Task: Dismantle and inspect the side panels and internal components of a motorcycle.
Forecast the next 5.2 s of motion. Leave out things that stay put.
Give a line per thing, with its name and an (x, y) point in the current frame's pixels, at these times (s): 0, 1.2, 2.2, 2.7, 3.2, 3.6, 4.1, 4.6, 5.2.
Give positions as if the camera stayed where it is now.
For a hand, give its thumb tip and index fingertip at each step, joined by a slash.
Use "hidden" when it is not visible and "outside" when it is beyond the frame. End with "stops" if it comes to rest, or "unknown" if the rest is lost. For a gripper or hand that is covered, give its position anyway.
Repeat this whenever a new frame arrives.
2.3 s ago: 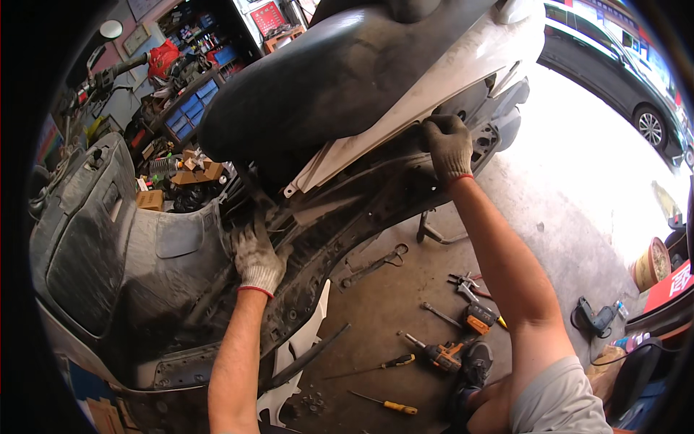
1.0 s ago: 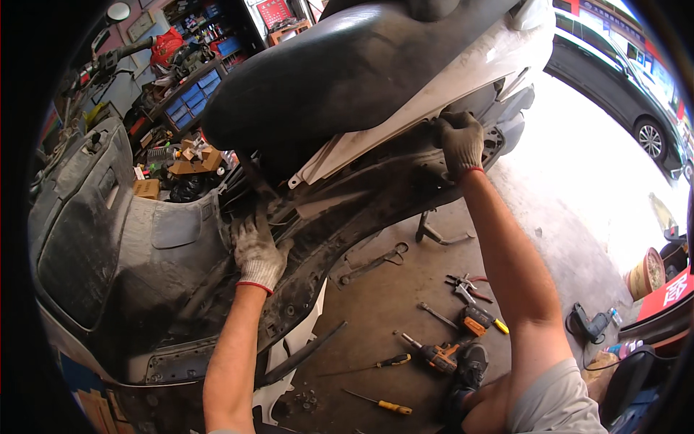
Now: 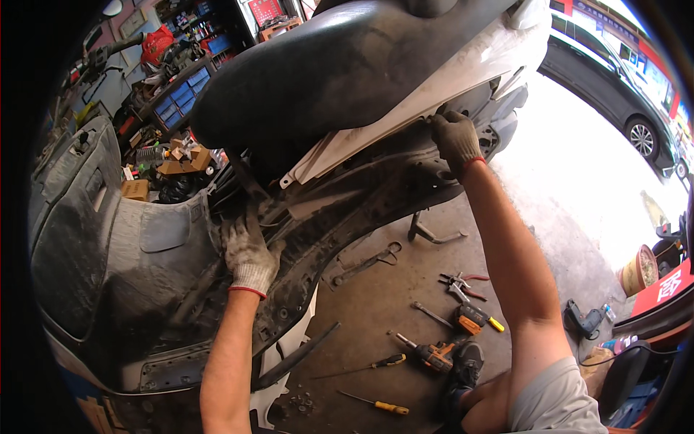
small black fastener clip: (428, 118) hidden hidden (428, 117) (428, 117) (428, 117) (429, 119) (430, 121) (393, 171)
right hand: (432, 119)/(432, 124) (433, 118)/(440, 116) (433, 117)/(441, 118) (431, 117)/(426, 127) (438, 115)/(437, 111) (432, 117)/(431, 123) (434, 114)/(441, 111) (433, 124)/(440, 118) (428, 137)/(429, 135)

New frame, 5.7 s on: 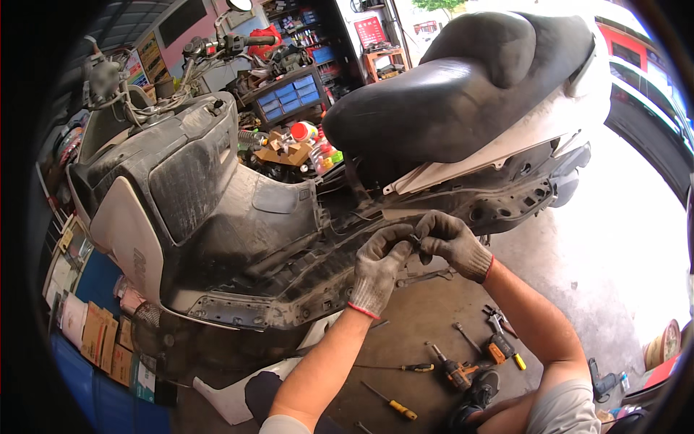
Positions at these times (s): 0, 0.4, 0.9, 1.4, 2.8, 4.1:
small black fastener clip: (415, 240) (405, 248) (398, 251) (394, 252) (397, 254) (390, 251)
left hand: (408, 244)/(410, 230) (401, 253)/(393, 243) (395, 252)/(392, 246) (391, 256)/(387, 248) (393, 259)/(388, 251) (387, 255)/(383, 247)
right hand: (421, 242)/(420, 236) (409, 249)/(408, 244) (401, 253)/(401, 246) (398, 254)/(395, 248) (399, 255)/(396, 257) (395, 251)/(396, 245)

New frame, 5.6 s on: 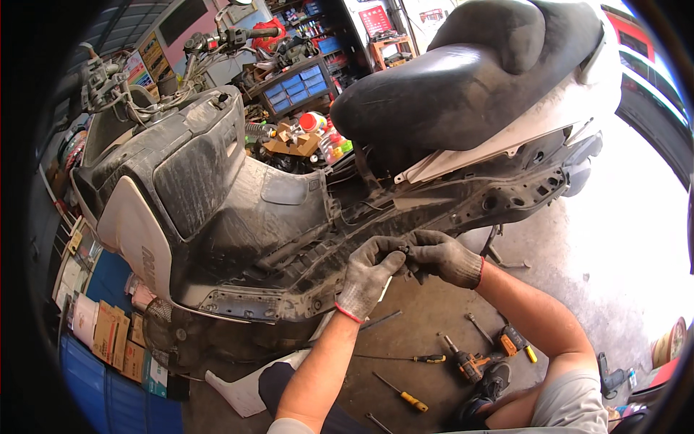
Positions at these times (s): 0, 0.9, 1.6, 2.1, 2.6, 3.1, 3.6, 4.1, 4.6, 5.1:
small black fastener clip: (407, 250) (442, 218) (514, 155) hidden hidden hidden (510, 154) (511, 153) hidden hidden
left hand: (401, 252)/(402, 247) (420, 232)/(418, 218) (393, 202)/(382, 177) (392, 198)/(381, 175) (399, 193)/(383, 180) (397, 194)/(383, 175) stops
right hand: (409, 249)/(408, 255) (446, 220)/(447, 224) (519, 157)/(522, 158) (517, 156)/(523, 158) (516, 154)/(522, 157) (511, 150)/(522, 151) (516, 152)/(518, 155) (511, 157)/(506, 159) (515, 153)/(523, 157) (510, 162)/(512, 164)

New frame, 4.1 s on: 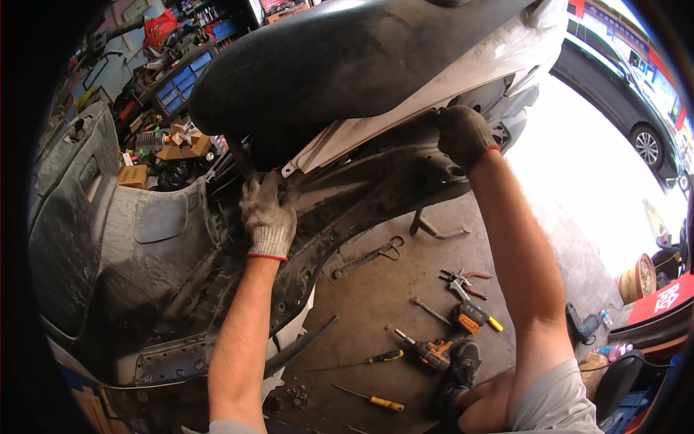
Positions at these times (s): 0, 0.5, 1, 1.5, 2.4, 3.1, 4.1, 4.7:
left hand: (293, 191)/(275, 170) (294, 191)/(276, 169) (293, 192)/(275, 169) (292, 191)/(272, 170) (290, 192)/(275, 170) (303, 190)/(287, 183) (393, 132)/(399, 134) (394, 125)/(393, 127)
right hand: (440, 115)/(433, 119) (446, 111)/(455, 115) (436, 122)/(439, 124) (444, 110)/(455, 112) (444, 113)/(439, 124) (446, 109)/(451, 109) (447, 121)/(451, 119) (443, 110)/(445, 114)

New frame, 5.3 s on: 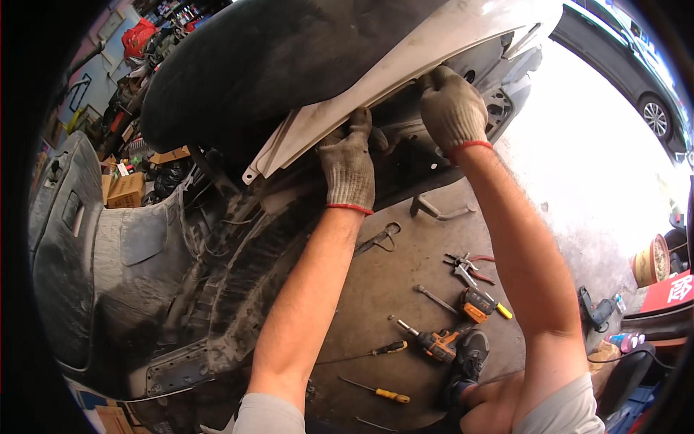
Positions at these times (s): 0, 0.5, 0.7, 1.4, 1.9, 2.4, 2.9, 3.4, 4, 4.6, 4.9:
left hand: (365, 103)/(367, 108) (367, 107)/(373, 112) (365, 107)/(372, 113) (367, 107)/(374, 113) (363, 107)/(372, 120) (365, 108)/(371, 122) (361, 109)/(367, 125) (359, 111)/(366, 127) (359, 110)/(367, 131) (359, 113)/(363, 131) (333, 133)/(339, 132)
right hand: (425, 75)/(431, 82) (432, 79)/(430, 93) (429, 80)/(432, 98) (425, 79)/(430, 100) (426, 84)/(425, 97) (422, 78)/(439, 91) (422, 86)/(426, 99) (421, 83)/(426, 99) (420, 79)/(425, 94) (422, 97)/(423, 99) (422, 106)/(428, 98)

